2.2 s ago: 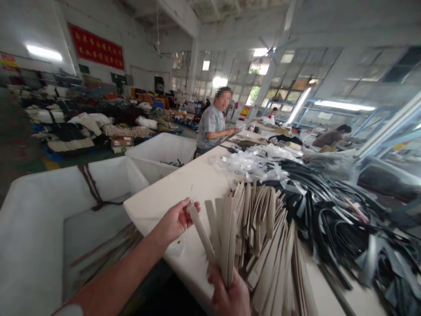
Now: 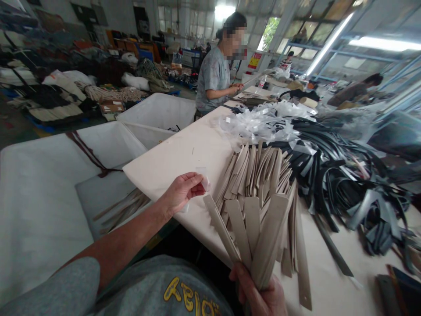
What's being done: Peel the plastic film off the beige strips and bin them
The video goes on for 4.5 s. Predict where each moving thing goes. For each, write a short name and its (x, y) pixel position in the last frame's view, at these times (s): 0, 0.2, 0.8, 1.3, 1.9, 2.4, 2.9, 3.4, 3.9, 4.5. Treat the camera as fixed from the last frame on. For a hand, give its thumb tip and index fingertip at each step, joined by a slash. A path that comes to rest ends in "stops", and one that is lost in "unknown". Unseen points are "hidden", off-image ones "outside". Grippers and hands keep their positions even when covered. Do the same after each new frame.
bunch of beige strips: (255, 246) (254, 244) (252, 239) (247, 237) (256, 237) (261, 233) (256, 222) (248, 238) (243, 196) (247, 174)
clear plastic sleeve: (202, 183) (203, 182) (202, 185) (202, 186) (202, 188) (201, 189) (201, 190) (200, 186) (205, 210) (217, 194)
left hand: (204, 176)/(202, 181) (204, 176)/(203, 182) (203, 177)/(205, 187) (203, 179)/(205, 189) (203, 181)/(204, 190) (203, 183)/(204, 188) (202, 182)/(204, 187) (200, 179)/(204, 186) (206, 191)/(203, 208) (140, 245)/(165, 287)
right hand: (239, 264)/(231, 282) (236, 263)/(231, 282) (235, 261)/(229, 280) (233, 258)/(229, 280) (235, 252)/(228, 271) (240, 244)/(232, 258) (236, 234)/(228, 250) (237, 265)/(230, 285) (226, 208)/(215, 206) (227, 184)/(221, 188)

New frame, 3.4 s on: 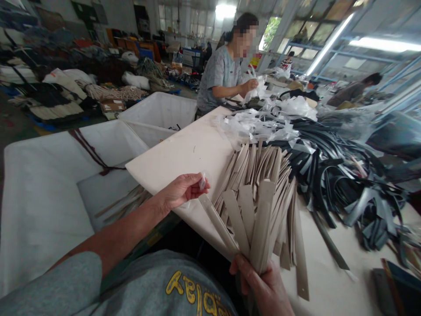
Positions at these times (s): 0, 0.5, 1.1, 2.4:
bunch of beige strips: (249, 233) (244, 191) (248, 171) hidden
clear plastic sleeve: (203, 183) (208, 204) (219, 190) (197, 164)
left hand: (203, 175)/(206, 182) (210, 186)/(206, 202) (154, 228)/(174, 269) (196, 156)/(197, 163)
right hand: (238, 258)/(231, 277) (228, 203)/(217, 202) (229, 180)/(223, 184) unknown

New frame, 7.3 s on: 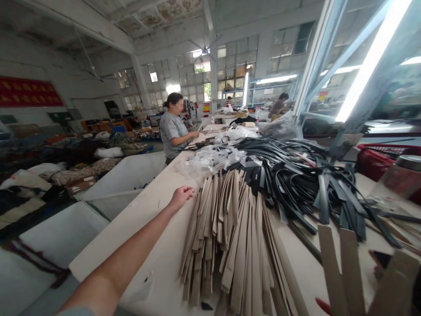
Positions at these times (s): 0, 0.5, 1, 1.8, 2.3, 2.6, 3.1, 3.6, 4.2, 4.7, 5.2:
bunch of beige strips: hidden hidden (293, 264) (189, 208) (198, 228) (203, 259) (194, 262) (192, 262) (182, 249) (183, 247) (186, 236)
single beige strip: hidden hidden (271, 245) (177, 200) (182, 217) (183, 260) (177, 264) (165, 267) (156, 261) (153, 247) (152, 242)
clear plastic sleeve: hidden hidden (160, 232) (169, 254) (151, 239) (144, 223) (143, 227) (137, 228) (141, 233) stops
left hand: (193, 191)/(195, 191) (198, 188)/(196, 189) (160, 228)/(164, 221) (157, 261)/(169, 268) (152, 236)/(154, 240) (140, 213)/(143, 215) (138, 221)/(148, 221) (132, 222)/(143, 221) (139, 232)/(151, 231) (154, 255)/(162, 264) (151, 249)/(162, 254)

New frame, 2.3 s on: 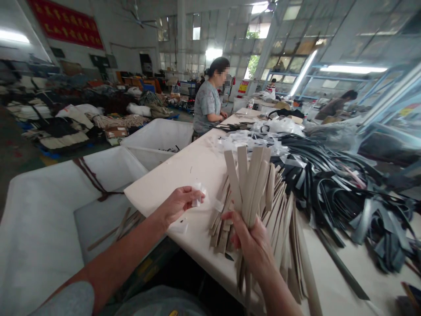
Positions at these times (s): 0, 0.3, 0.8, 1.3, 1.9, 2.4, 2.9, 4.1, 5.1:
bunch of beige strips: (250, 202) (243, 227) (231, 226) (230, 225) (224, 213) (228, 211) (230, 205) hidden (314, 260)
single beige strip: (235, 189) (224, 221) (215, 221) (213, 220) (205, 213) (203, 203) (202, 198) (67, 151) hidden
clear plastic sleeve: (201, 196) (193, 181) (199, 184) (195, 184) (196, 188) (197, 188) (197, 189) (50, 138) hidden
left hand: (203, 194)/(201, 197) (191, 172)/(193, 175) (198, 178)/(200, 181) (194, 177)/(197, 180) (197, 187)/(202, 190) (209, 209)/(211, 217) (208, 204)/(213, 211) (92, 158)/(107, 161) (194, 187)/(190, 186)
right hand: (232, 212)/(227, 214) (230, 246)/(224, 267) (220, 245)/(219, 268) (218, 246)/(217, 268) (211, 235)/(205, 249) (212, 228)/(206, 238) (211, 228)/(206, 244) unknown

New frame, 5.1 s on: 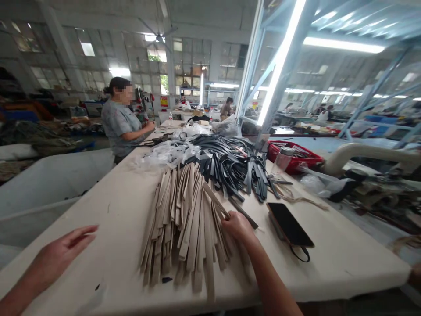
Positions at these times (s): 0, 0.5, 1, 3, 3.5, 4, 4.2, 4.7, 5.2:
bunch of beige strips: (230, 224) (262, 223) (258, 221) hidden hidden hidden (173, 216) (148, 194) (175, 208)
clump of clear plastic sleeves: hidden hidden hidden (161, 159) (140, 190) (134, 199) (128, 200) (115, 205) (128, 204)
left hand: (97, 232)/(98, 231) (212, 192)/(212, 193) (226, 190)/(225, 193) (159, 171)/(157, 171) (128, 197)/(131, 202) (115, 205)/(129, 189) (110, 199)/(124, 182) (108, 202)/(124, 186) (116, 208)/(119, 189)
right hand: (223, 222)/(227, 223) (254, 220)/(251, 226) (253, 221)/(249, 225) unknown

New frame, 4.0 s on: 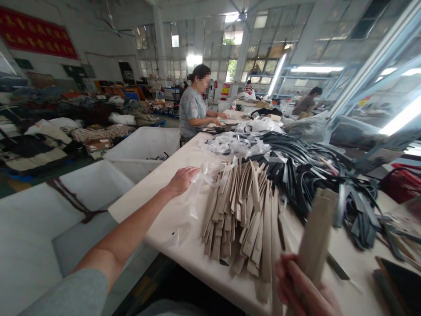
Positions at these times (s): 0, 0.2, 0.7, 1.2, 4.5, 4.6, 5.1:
bunch of beige strips: hidden (255, 216) (228, 182) (255, 208) (281, 249) (272, 247) (251, 244)
clear plastic sleeve: hidden hidden hidden (219, 191) (205, 199) (207, 200) (202, 202)
left hand: (189, 179)/(201, 169) (189, 174)/(201, 163) (198, 178)/(208, 168) (188, 182)/(193, 167) (210, 199)/(210, 204) (212, 202)/(212, 207) (210, 207)/(210, 212)

